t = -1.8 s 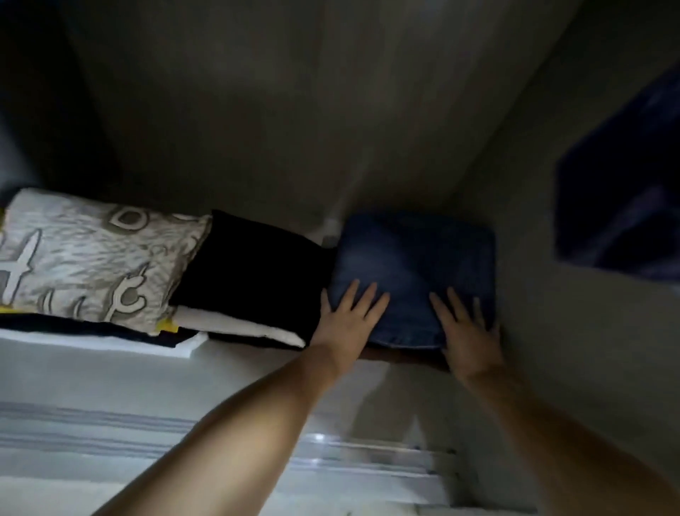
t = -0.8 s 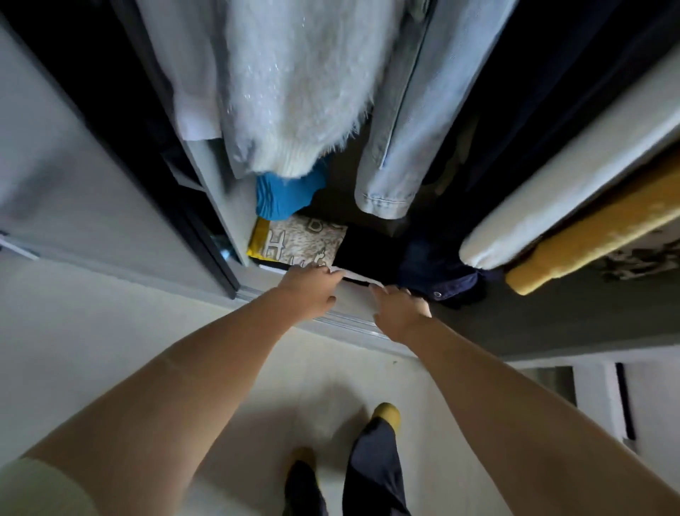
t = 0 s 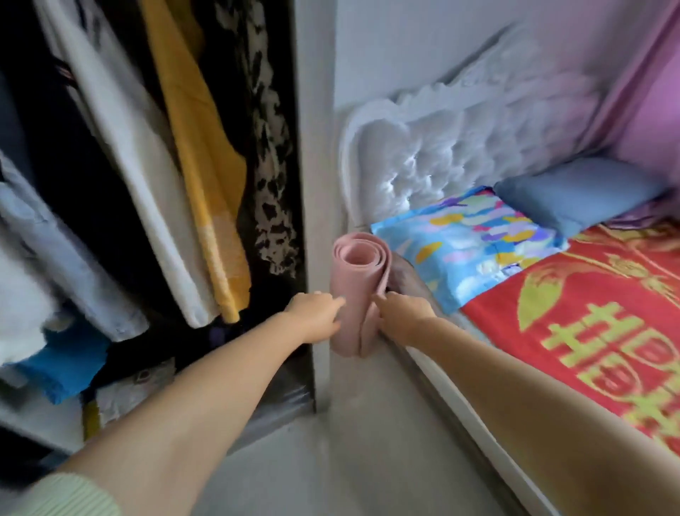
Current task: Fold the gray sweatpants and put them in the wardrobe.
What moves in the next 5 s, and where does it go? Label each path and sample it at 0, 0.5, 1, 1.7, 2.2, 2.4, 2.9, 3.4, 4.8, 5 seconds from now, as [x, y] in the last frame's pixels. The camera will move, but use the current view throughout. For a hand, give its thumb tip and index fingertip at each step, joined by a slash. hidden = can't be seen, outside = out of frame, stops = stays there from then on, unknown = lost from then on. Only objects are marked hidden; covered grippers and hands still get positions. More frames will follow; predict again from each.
left hand: [339, 319]/[339, 303] outside outside outside outside outside outside outside outside outside
right hand: [379, 319]/[373, 299] outside outside outside outside outside outside outside outside outside

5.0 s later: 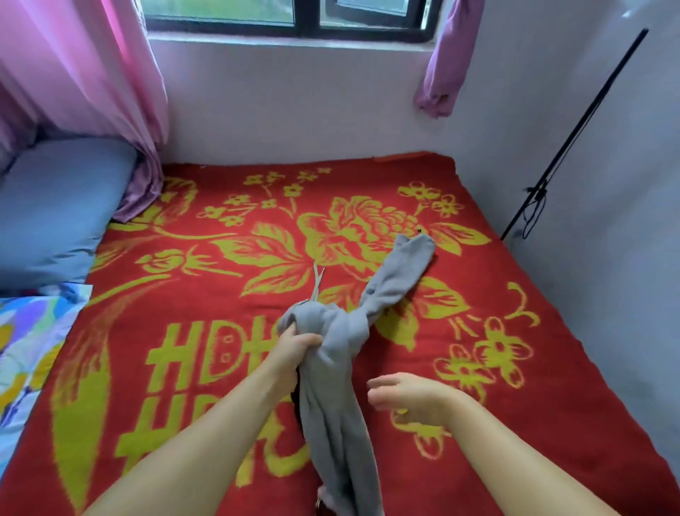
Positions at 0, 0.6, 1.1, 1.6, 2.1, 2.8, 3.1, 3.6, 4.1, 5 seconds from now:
gray sweatpants: [335, 356] [357, 384] [344, 343] [353, 312] [354, 344] [135, 272] [185, 311] [248, 361] [278, 368] [306, 367]
left hand: [323, 342]/[330, 325] [302, 312]/[335, 332] [350, 322]/[365, 312] [347, 275]/[352, 228] [358, 328]/[353, 320] unknown
right hand: [364, 394]/[359, 390] [355, 360]/[337, 357] [368, 254]/[350, 265] [372, 215]/[350, 205] [375, 212]/[368, 223] [112, 28]/outside unknown

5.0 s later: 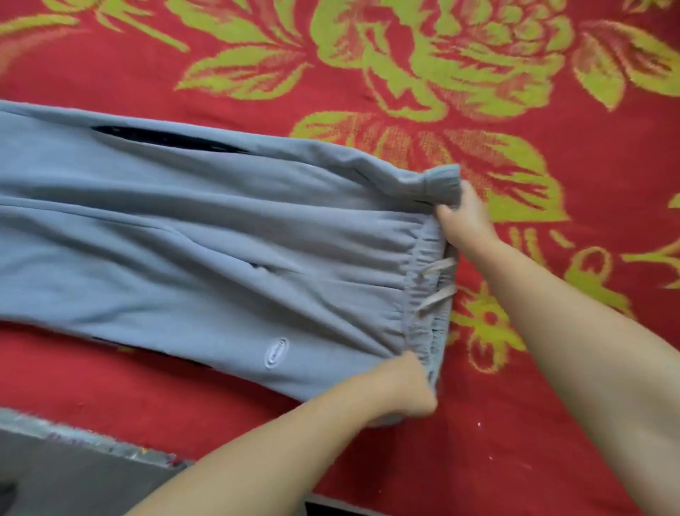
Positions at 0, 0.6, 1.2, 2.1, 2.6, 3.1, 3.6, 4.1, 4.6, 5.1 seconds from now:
gray sweatpants: [218, 250] [327, 287] [308, 283] [280, 284] [251, 287] [281, 287] [261, 285] [212, 312] [227, 334] [227, 334]
left hand: [427, 385]/[412, 379] [358, 330]/[365, 327] [90, 303]/[58, 284] [32, 308]/[22, 316] [73, 190]/[74, 157] [132, 132]/[135, 124] [90, 135]/[73, 122] outside [59, 323]/[74, 317] [281, 344]/[284, 344]
right hand: [442, 207]/[446, 188] [467, 289]/[465, 264] [344, 312]/[345, 306] [183, 386]/[184, 374] [262, 234]/[264, 227] [325, 166]/[330, 153] [320, 208]/[326, 184] [272, 370]/[280, 352] [296, 403]/[301, 384] [440, 391]/[436, 373]

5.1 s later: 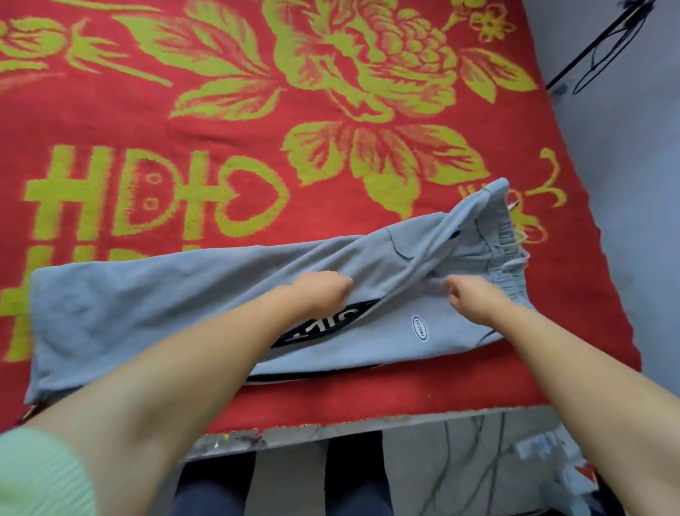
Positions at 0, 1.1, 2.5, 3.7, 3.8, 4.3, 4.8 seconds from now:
gray sweatpants: [292, 293] [346, 311] [355, 306] [289, 316] [264, 314] [277, 313] [285, 304]
left hand: [338, 291]/[338, 294] [398, 368]/[410, 336] [243, 385]/[245, 369] [104, 319]/[95, 331] [87, 308]/[85, 325] [98, 318]/[81, 319] [181, 299]/[179, 265]
right hand: [454, 290]/[445, 285] [524, 304]/[522, 295] [358, 356]/[348, 350] [200, 338]/[205, 306] [177, 337]/[184, 306] [163, 347]/[165, 317] [136, 281]/[147, 277]

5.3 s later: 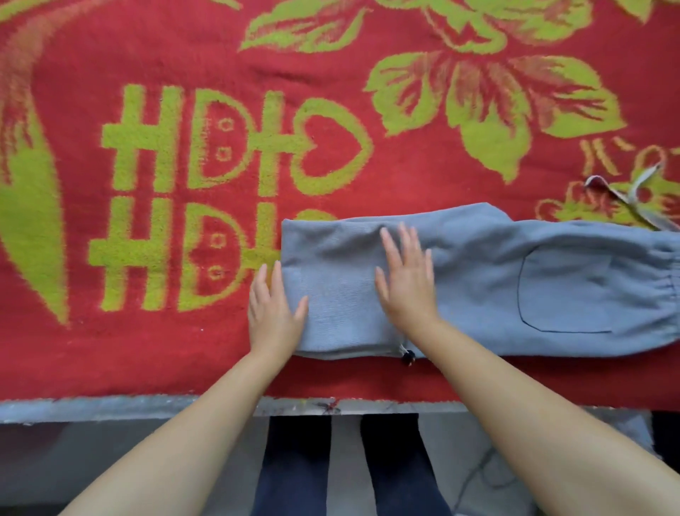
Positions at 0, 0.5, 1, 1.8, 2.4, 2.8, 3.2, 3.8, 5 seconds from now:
gray sweatpants: [473, 287] [486, 288] [540, 283] [549, 289] [577, 270] [582, 287] [582, 287] [588, 271] [474, 368]
left hand: [302, 298]/[273, 264] [335, 287]/[325, 255] [565, 301]/[542, 255] [508, 296]/[489, 272] outside outside/[665, 262] [619, 265]/[613, 233] [581, 349]/[601, 297] [491, 495]/[490, 391]
right hand: [379, 269]/[387, 231] [363, 273]/[378, 251] [552, 263]/[538, 246] [461, 248]/[500, 214] [675, 217]/[672, 206] outside [652, 254]/[651, 225] [651, 367]/[636, 307] [603, 381]/[558, 336]

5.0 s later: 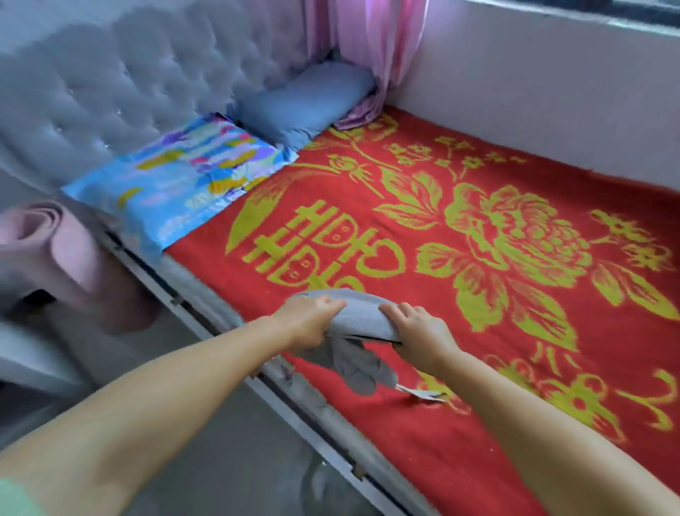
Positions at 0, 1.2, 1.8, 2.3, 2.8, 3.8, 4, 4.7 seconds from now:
gray sweatpants: [353, 330] [343, 281] [319, 317] [330, 334] [316, 334] [323, 336] [323, 336] [325, 329]
left hand: [319, 328]/[344, 300] [315, 291]/[331, 268] [280, 343]/[299, 323] [321, 313]/[320, 306] [293, 282]/[288, 272] [314, 323]/[310, 310] [317, 314]/[312, 291] [325, 356]/[322, 336]
right hand: [391, 338]/[382, 306] [380, 290]/[368, 269] [320, 375]/[326, 331] [364, 318]/[363, 313] [364, 305]/[372, 300] [321, 311]/[321, 294] [340, 307]/[342, 290] [380, 361]/[384, 365]

